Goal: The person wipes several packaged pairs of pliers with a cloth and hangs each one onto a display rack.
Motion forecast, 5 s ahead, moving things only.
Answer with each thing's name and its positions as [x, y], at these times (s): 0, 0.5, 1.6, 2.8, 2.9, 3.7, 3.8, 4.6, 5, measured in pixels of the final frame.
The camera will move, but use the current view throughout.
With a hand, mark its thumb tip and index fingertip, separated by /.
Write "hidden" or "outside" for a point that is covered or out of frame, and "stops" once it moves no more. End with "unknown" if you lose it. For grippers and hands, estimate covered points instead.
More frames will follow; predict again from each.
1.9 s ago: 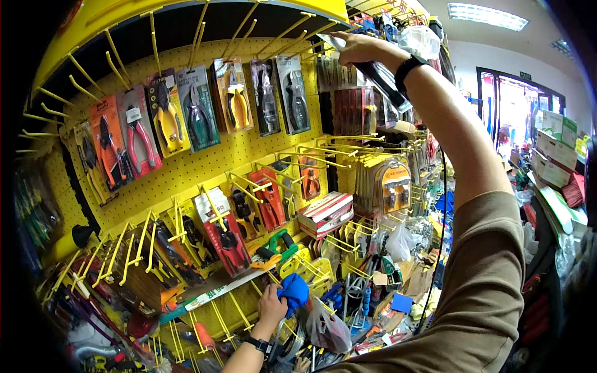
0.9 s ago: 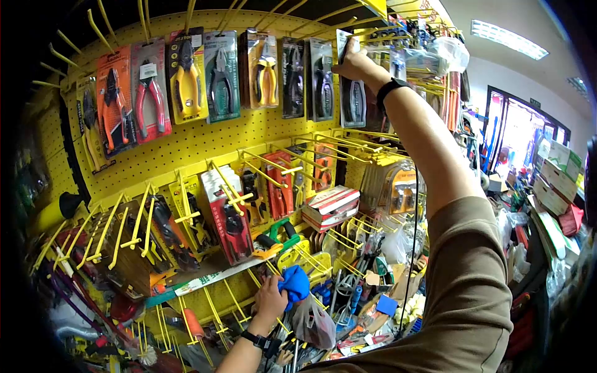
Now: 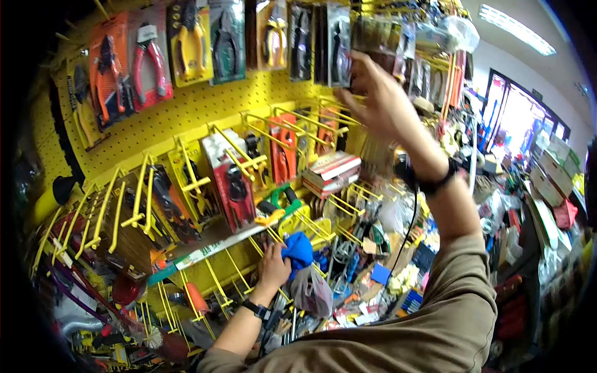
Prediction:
blue cloth: [298, 251] [325, 291] [406, 325] [391, 353] [390, 354] [386, 332] [371, 327] [335, 292] [340, 293]
black pliers in grey-green pack: hidden hidden hidden [345, 348] [346, 348] [353, 339] [350, 339] [317, 345] [314, 342]
left hand: [285, 255]/[283, 245] [316, 302]/[315, 282] [394, 297]/[386, 302] [342, 346]/[338, 344] [343, 346]/[339, 344] [346, 336]/[345, 335] [344, 335]/[343, 334] [311, 329]/[311, 328] [306, 330]/[307, 329]
right hand: [338, 93]/[353, 58] [336, 276]/[334, 260] [395, 323]/[400, 312] [387, 360]/[389, 355] [386, 360]/[388, 355] [379, 338]/[380, 336] [368, 327]/[369, 326] [332, 320]/[332, 305] [352, 281]/[340, 282]

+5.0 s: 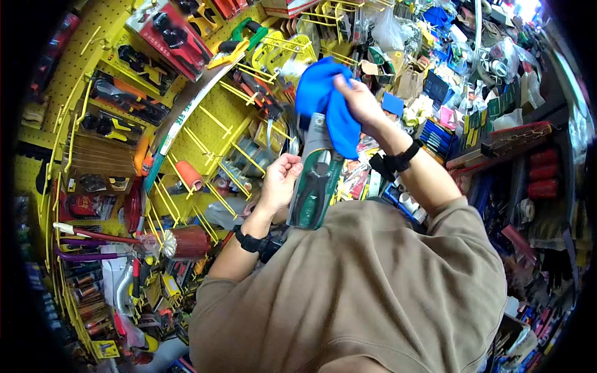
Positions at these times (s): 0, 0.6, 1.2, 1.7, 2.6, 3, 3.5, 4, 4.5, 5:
blue cloth: [327, 101] [343, 114] [311, 121] [333, 101] [350, 145] [347, 111] [340, 96] [404, 66] [342, 101] [352, 95]
black pliers in grey-green pack: [315, 175] [324, 146] [308, 82] [338, 170] [313, 92] [298, 76] [312, 72] [352, 81] [346, 37] [320, 36]
left hand: [301, 161]/[303, 159] [305, 140]/[306, 137] [290, 122]/[304, 106] [335, 126]/[325, 109] [291, 89]/[305, 80] [295, 95]/[315, 69] [296, 85]/[308, 73] [294, 105]/[333, 108] [301, 93]/[337, 94] [306, 80]/[315, 68]
right hand: [338, 81]/[326, 89] [344, 96]/[337, 106] [313, 174]/[308, 136] [333, 95]/[354, 65] [340, 137]/[339, 123] [311, 111]/[315, 84] [319, 93]/[317, 86] [381, 46]/[356, 35] [332, 100]/[325, 87] [337, 98]/[331, 88]

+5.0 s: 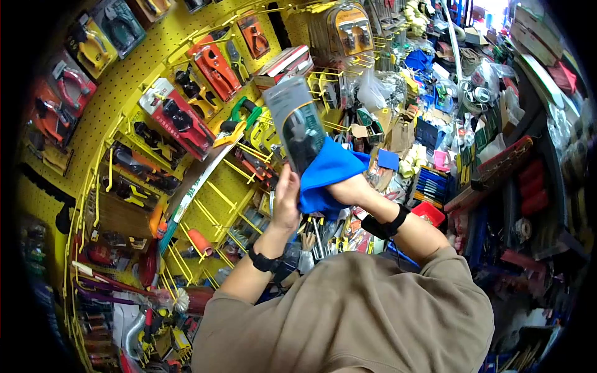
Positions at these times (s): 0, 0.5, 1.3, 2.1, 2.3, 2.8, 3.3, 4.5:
blue cloth: [328, 174] [326, 195] [320, 143] [199, 196] [192, 218] [203, 223] stops
black pliers in grey-green pack: [298, 126] [272, 144] [266, 164] [178, 221] [174, 253] [188, 263] [187, 213] [249, 84]
left hand: [288, 168]/[297, 153] [283, 173]/[279, 162] [264, 192]/[262, 163] [186, 235]/[181, 222] [178, 260]/[173, 253] [194, 271]/[189, 265] [204, 233]/[195, 219] [208, 60]/[174, 34]
right hand: [317, 177]/[312, 169] [308, 205]/[300, 179] [301, 172]/[281, 150] [192, 186]/[197, 179] [191, 196]/[194, 190] [213, 209]/[198, 190] [187, 219]/[176, 183] [269, 102]/[255, 33]

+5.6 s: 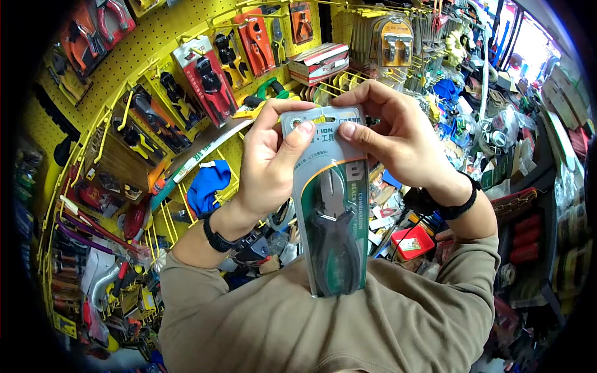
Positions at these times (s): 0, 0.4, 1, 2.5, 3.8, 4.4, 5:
black pliers in grey-green pack: [330, 200] [330, 201] [389, 44] outside outside outside outside
left hand: [308, 120]/[310, 104] [309, 117]/[309, 100] [251, 22]/[240, 10] [234, 13]/[222, 19] [234, 12]/[224, 22] [234, 16]/[220, 22] [231, 43]/[221, 25]
right hand: [342, 124]/[340, 106] [343, 120]/[337, 103] outside unknown

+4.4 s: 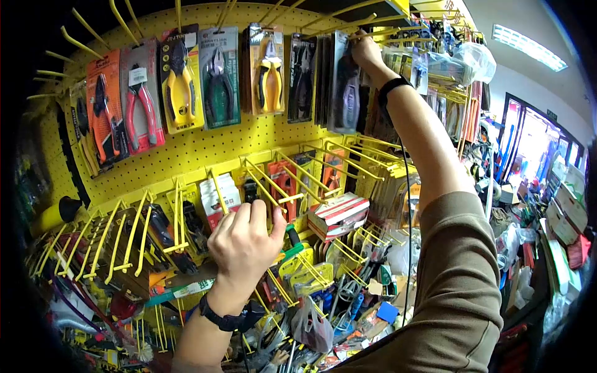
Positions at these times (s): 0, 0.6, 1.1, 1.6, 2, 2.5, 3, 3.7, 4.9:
blue cloth: hidden hidden [216, 318] [217, 346] outside outside outside outside outside
black pliers in grey-green pack: [346, 84] [347, 101] hidden hidden hidden hidden hidden hidden hidden
left hand: [274, 209]/[259, 213] [268, 252]/[262, 236] [218, 329]/[200, 309] [198, 326]/[204, 324] [336, 352]/[332, 349] [367, 349]/[359, 347] outside outside outside
right hand: [353, 37]/[354, 31] [341, 78]/[367, 66] [312, 356]/[308, 337] [248, 367]/[258, 333] [367, 364]/[350, 356] [410, 370]/[413, 360] [400, 370]/[402, 364] outside outside/[352, 372]

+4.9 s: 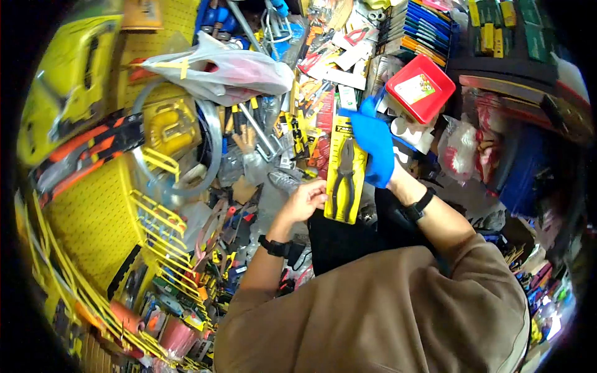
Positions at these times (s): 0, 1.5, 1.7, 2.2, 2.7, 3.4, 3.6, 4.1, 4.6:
black pliers in yellow pack: [346, 168] outside outside hidden hidden hidden hidden hidden hidden
left hand: [326, 194]/[331, 186] outside outside outside unknown

